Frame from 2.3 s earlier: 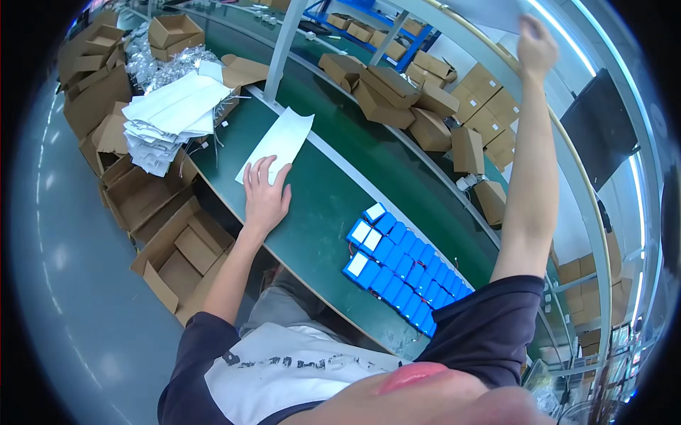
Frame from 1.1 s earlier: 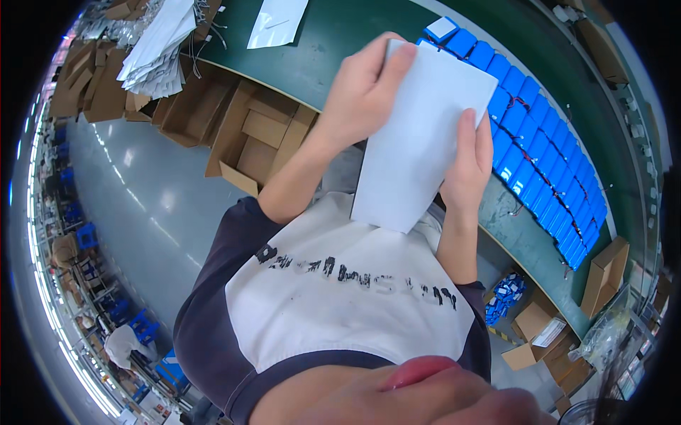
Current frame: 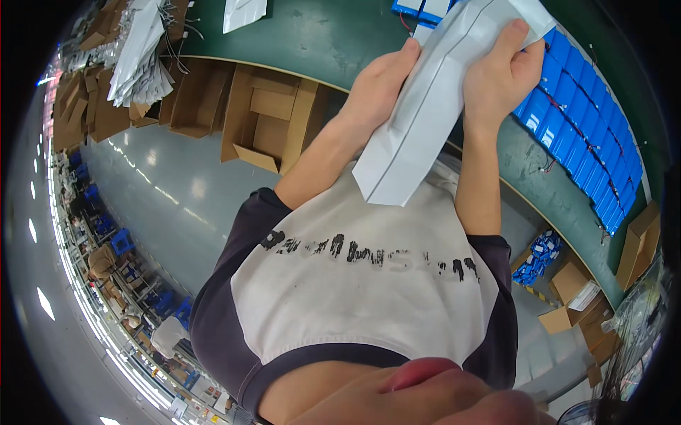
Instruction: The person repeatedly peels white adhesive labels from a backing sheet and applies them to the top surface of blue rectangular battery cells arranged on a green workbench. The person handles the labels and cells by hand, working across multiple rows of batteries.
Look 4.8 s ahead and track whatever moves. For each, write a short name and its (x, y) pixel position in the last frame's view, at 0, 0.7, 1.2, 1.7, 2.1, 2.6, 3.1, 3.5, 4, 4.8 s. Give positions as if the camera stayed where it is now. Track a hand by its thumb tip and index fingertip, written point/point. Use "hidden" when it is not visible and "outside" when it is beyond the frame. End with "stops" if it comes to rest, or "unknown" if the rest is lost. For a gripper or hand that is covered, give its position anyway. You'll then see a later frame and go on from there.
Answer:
white label backing sheet: (436, 96) (414, 69) (390, 43) (306, 47) (347, 99) (363, 80) (377, 56) (379, 48) (371, 23) (386, 17)
strip of white labels: hidden hidden hidden (489, 80) (475, 68) (501, 33) (484, 11) outside outside outside
left hand: (405, 39)/(428, 63) (354, 48)/(383, 50) (401, 47)/outside (267, 9)/outside (419, 83)/(441, 58) (446, 79)/(456, 62) (460, 48)/(473, 21) (461, 39)/(462, 24) outside (467, 9)/outside
right hand: (522, 22)/(502, 12) (454, 50)/(441, 45) (465, 30)/outside (501, 49)/(495, 43) (470, 44)/(474, 41) (500, 13)/outside outside outside outside outside

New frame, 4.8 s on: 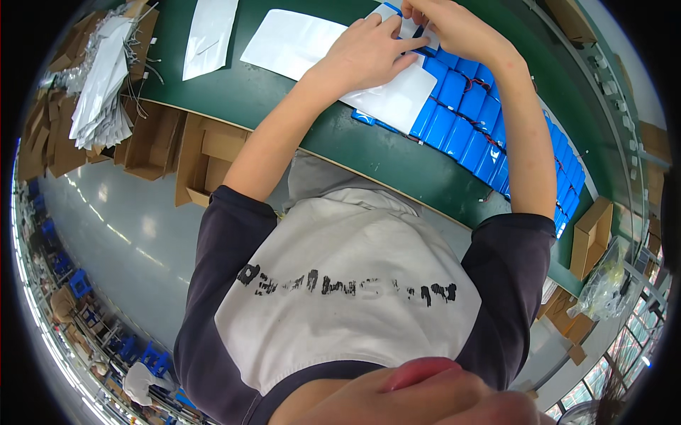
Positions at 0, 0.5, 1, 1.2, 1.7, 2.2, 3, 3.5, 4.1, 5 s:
white label backing sheet: (335, 66) (335, 62) (328, 56) (366, 69) (369, 96) (351, 101) (268, 68) (271, 52) stops
strip of white labels: hidden hidden hidden hidden hidden hidden (481, 60) (470, 60) (474, 64) (494, 70)
left hand: (412, 55)/(422, 41) (407, 50)/(422, 39) outside (312, 38)/(331, 27) (355, 43)/(375, 37) (371, 43)/(358, 25) (324, 8)/outside (440, 60)/(448, 45) (444, 62)/(464, 44) (460, 72)/(489, 60)
right hand: (428, 33)/(415, 17) (431, 14)/(419, 1) (372, 61)/(369, 34) (392, 71)/(385, 58) (378, 95)/(398, 52) (393, 137)/(401, 64) (489, 44)/(487, 39) (467, 41)/(468, 38) (475, 51)/(473, 42) (498, 56)/(494, 39)

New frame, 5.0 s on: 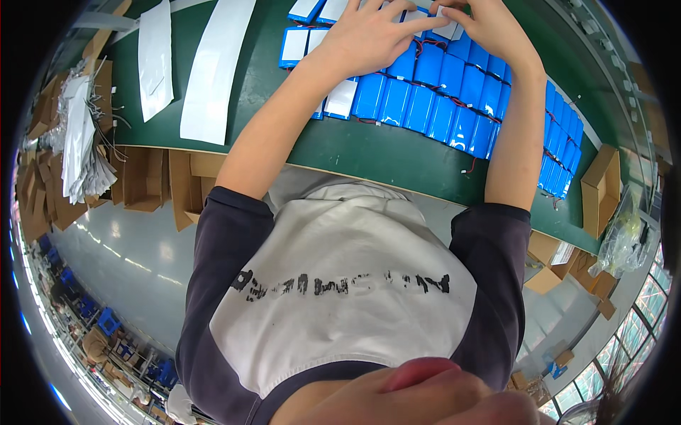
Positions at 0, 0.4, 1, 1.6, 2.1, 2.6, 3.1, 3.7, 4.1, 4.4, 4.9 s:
white label backing sheet: (213, 66) (213, 66) (213, 66) (213, 66) (213, 66) (213, 66) (213, 66) (213, 66) (213, 66) (214, 82) (245, 99)
strip of white labels: (447, 25) (450, 29) (453, 27) (434, 7) (417, 5) (387, 43) (414, 52) (402, 64) (401, 54) hidden hidden
left hand: (411, 37)/(439, 15) (411, 36)/(440, 18) (413, 40)/(435, 25) (412, 14)/(412, 8) (369, 9)/outside (359, 69)/(370, 47) (375, 64)/(377, 43) (376, 74)/(395, 54) (331, 85)/(339, 49) (216, 148)/(207, 130) (223, 161)/(216, 132)
right hand: (447, 9)/outside (447, 12)/outside (460, 6)/outside (447, 2)/outside (434, 8)/(443, 5) (389, 34)/(390, 26) (429, 44)/(399, 8) (405, 62)/(367, 31) (403, 34)/(399, 25) (414, 32)/(408, 25) (259, 154)/(266, 139)

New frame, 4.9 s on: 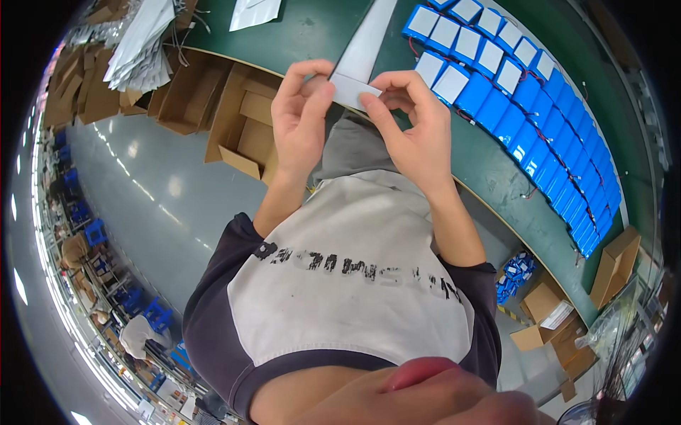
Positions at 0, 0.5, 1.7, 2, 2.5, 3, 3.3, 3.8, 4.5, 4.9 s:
white label backing sheet: (364, 45) (345, 36) (329, 49) (297, 33) (345, 56) (403, 92) (400, 94) (410, 96) (395, 104) (379, 106)
white adhesive label: (354, 91) (473, 87) (475, 96) stops
left hand: (325, 88)/(326, 59) (314, 63)/(326, 38) (312, 67)/(316, 52) (278, 70)/(278, 42) (226, 3)/outside (366, 11)/(402, 19) (371, 13)/(407, 21) (384, 12)/(409, 26) (396, 28)/(414, 35) (408, 70)/(424, 50)
right hand: (363, 98)/(376, 89) (488, 107)/(494, 97) (479, 85)/(489, 71) (492, 86)/(503, 74) (372, 91)/(380, 35) (420, 49)/(417, 49) (437, 57)/(421, 49) (446, 64)/(427, 75) (392, 75)/(422, 48) (436, 71)/(437, 49)

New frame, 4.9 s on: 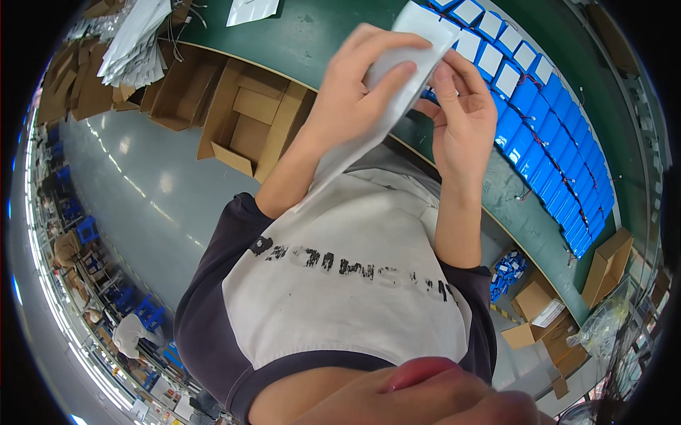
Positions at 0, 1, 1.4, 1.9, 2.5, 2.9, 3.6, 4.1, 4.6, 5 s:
white label backing sheet: (378, 106) (387, 150) (402, 144) (392, 134) (403, 148) (403, 144) (422, 121) (426, 118) (429, 110) (428, 105)
strip of white labels: hidden (505, 130) (507, 127) (530, 122) (512, 132) (565, 129) (537, 98) (533, 101) (534, 99) (557, 118)
left hand: (408, 71)/(425, 51) (436, 127)/(465, 110) (472, 150)/(499, 124) (471, 138)/(479, 120) (467, 142)/(501, 136) (472, 142)/(494, 136) (503, 116)/(516, 104) (504, 115)/(523, 100) (499, 108)/(513, 96) (500, 104)/(520, 97)
right hand: (436, 73)/(437, 51) (511, 108)/(516, 106) (514, 109)/(517, 107) (544, 121)/(552, 92) (519, 125)/(515, 101) (564, 118)/(566, 99) (541, 87)/(533, 69) (537, 87)/(530, 70) (535, 92)/(532, 71) (571, 115)/(579, 96)

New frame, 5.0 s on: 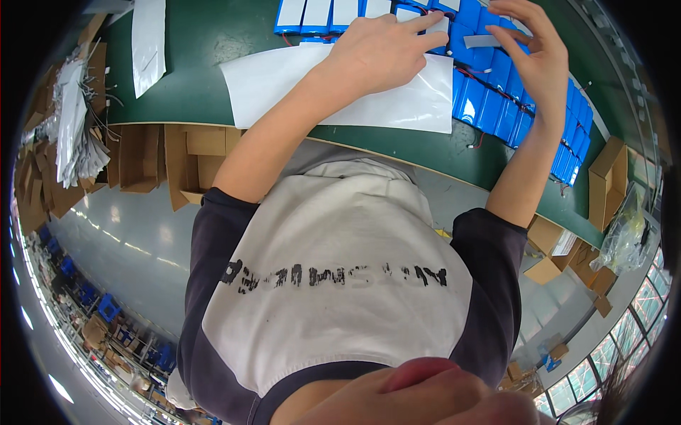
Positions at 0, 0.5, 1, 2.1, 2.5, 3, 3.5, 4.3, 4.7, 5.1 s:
white label backing sheet: (338, 87) (339, 90) (341, 87) (338, 82) (251, 97) (347, 66) (319, 75) (304, 90) (282, 87) (230, 69)
strip of white labels: (481, 41) (481, 48) (461, 46) hidden hidden hidden hidden hidden hidden hidden
strip of white labels: hidden hidden hidden hidden hidden hidden hidden hidden (336, 101) (436, 91)
left hand: (414, 52)/(434, 36) (416, 57)/(449, 48) (422, 57)/(450, 43) (413, 39)/(432, 29) outside (292, 40)/(330, 28) (287, 46)/(313, 43) (318, 49)/(291, 17) (249, 45)/(241, 21) (193, 28)/(191, 14)
right hand: (497, 32)/(497, 7) (485, 34)/(476, 13) (451, 30)/(440, 12) (450, 22)/(439, 5) (294, 126)/(296, 92) (363, 70)/(340, 71) (332, 91)/(352, 31) (360, 128)/(355, 44) (371, 116)/(362, 54) (458, 81)/(442, 51)

